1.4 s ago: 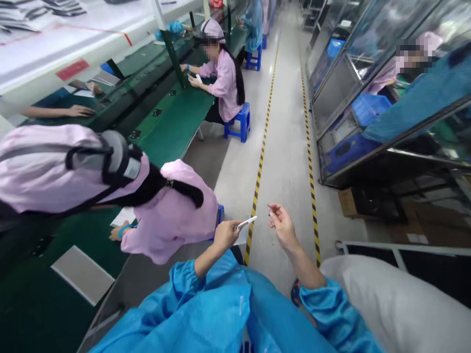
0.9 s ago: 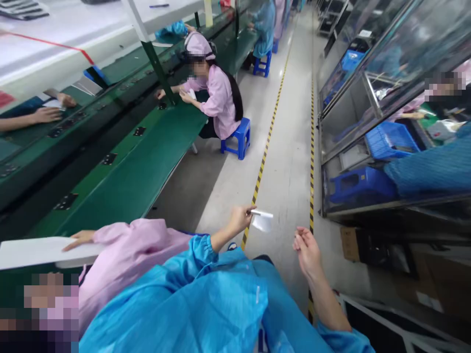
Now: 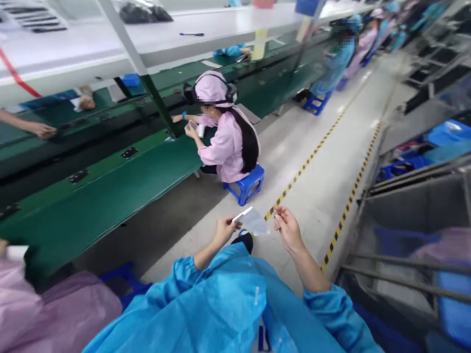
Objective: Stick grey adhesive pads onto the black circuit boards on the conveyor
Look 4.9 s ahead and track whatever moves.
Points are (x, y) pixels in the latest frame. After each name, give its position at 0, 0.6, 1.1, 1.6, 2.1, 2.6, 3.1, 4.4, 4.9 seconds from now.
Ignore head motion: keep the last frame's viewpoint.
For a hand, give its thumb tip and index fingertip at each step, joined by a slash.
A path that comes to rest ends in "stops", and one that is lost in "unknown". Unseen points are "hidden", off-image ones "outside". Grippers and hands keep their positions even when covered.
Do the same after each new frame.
white glossy backing sheet: (252, 221) (169, 178) (119, 128) (148, 160) (152, 163) (152, 162) (152, 162) (144, 177) (141, 210)
left hand: (239, 218)/(239, 222) (160, 179)/(158, 181) (130, 152)/(121, 148) unknown
right hand: (272, 215)/(274, 211) (225, 177)/(225, 176) (166, 157)/(170, 158) (159, 171)/(156, 171) (162, 178)/(160, 175) (161, 179)/(160, 176) (168, 177)/(168, 179) unknown

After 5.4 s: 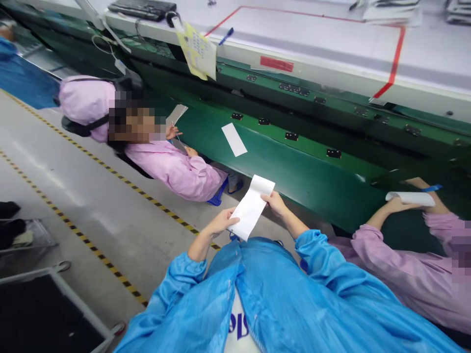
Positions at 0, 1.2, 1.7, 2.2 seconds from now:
white glossy backing sheet: (251, 208) (245, 199) (245, 203) (245, 208)
left hand: (243, 222)/(247, 214) (226, 207)/(224, 204) unknown
right hand: (260, 196)/(261, 195) (259, 195)/(261, 198) (281, 183)/(282, 175) (238, 199)/(237, 201)

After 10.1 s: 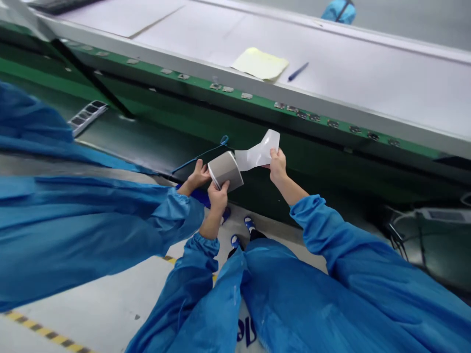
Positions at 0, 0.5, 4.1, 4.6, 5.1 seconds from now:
curled white backing sheet with a few grey pads: (258, 154) (322, 216) hidden (267, 238) outside
stack of grey adhesive pad sheets: (225, 172) hidden (164, 142) (353, 259) outside
right hand: (272, 148)/(269, 148) (336, 214)/(331, 213) (168, 132)/(171, 136) (328, 233)/(323, 229) outside

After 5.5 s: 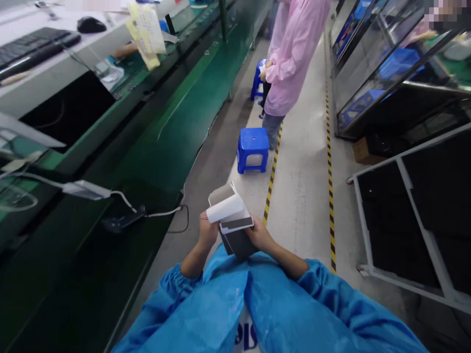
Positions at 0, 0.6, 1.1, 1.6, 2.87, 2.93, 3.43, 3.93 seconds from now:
curled white backing sheet with a few grey pads: (230, 210) (283, 104) (324, 68) (351, 30) outside outside outside hidden
stack of grey adhesive pad sheets: (235, 233) (290, 123) (332, 82) (360, 47) outside outside outside outside
left hand: (225, 211)/(221, 212) (281, 103)/(277, 105) (319, 69)/(320, 69) (352, 26)/(349, 33) outside outside outside unknown
right hand: (238, 223)/(235, 220) (298, 116)/(290, 127) (339, 81)/(328, 90) (367, 48)/(355, 60) outside outside outside outside

